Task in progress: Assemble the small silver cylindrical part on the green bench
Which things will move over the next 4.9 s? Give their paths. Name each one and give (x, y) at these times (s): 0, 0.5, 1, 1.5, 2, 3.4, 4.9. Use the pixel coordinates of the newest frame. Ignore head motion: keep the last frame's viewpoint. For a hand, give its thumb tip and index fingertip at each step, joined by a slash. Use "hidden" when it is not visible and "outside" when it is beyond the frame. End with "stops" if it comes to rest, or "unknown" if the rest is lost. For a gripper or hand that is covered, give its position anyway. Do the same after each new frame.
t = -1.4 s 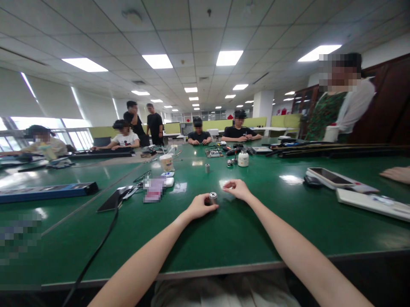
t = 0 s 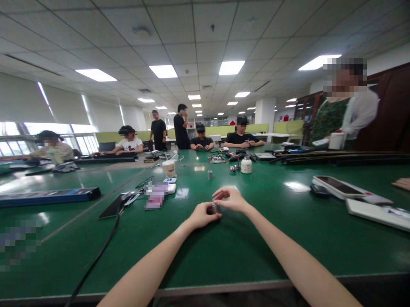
right hand: (213, 203)/(213, 197) (225, 203)/(226, 199) (220, 194)/(222, 192) (214, 202)/(214, 200) (213, 202)/(212, 196) (212, 202)/(214, 200) (226, 206)/(225, 199)

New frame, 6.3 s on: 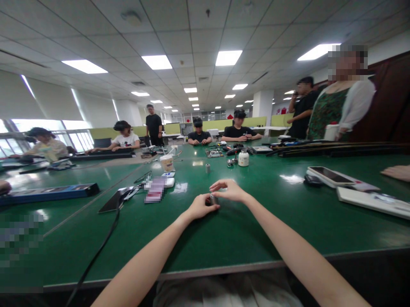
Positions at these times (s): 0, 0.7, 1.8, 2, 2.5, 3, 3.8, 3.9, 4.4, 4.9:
right hand: (212, 195)/(210, 190) (226, 196)/(224, 192) (212, 194)/(212, 192) (211, 195)/(212, 193) (212, 195)/(211, 189) (222, 194)/(223, 189) (213, 193)/(212, 191) stops

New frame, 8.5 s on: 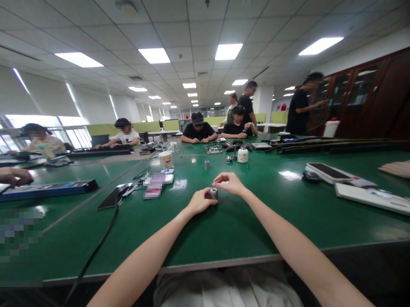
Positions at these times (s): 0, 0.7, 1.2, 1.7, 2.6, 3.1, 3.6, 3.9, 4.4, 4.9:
right hand: (214, 186)/(214, 183) (225, 192)/(222, 189) (211, 190)/(209, 188) (213, 188)/(210, 188) (211, 184)/(212, 182) (212, 187)/(208, 184) (213, 185)/(211, 181) stops

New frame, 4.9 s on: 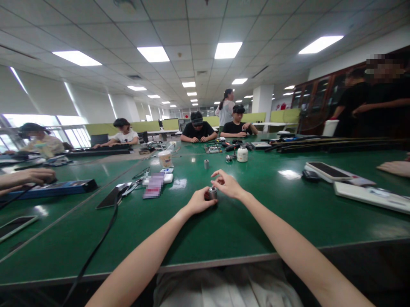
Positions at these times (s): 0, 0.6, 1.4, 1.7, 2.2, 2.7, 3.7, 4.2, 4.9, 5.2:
right hand: (212, 183)/(212, 178) (213, 189)/(213, 188) (212, 187)/(215, 189) (212, 182)/(215, 184) (221, 187)/(226, 190) (220, 189)/(222, 189) (211, 187)/(210, 186) (212, 187)/(210, 187) (211, 185)/(213, 185) (212, 189)/(212, 189)

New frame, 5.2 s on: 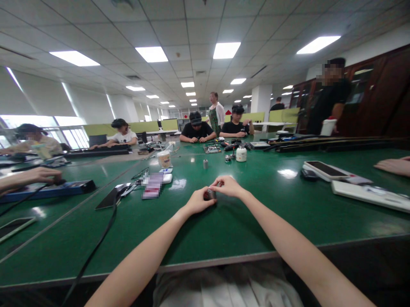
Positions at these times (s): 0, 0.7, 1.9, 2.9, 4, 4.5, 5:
right hand: (211, 188)/(211, 188) (212, 181)/(212, 175) (215, 183)/(216, 179) (211, 187)/(209, 185) (213, 183)/(210, 177) (220, 187)/(218, 182) (211, 186)/(209, 182)

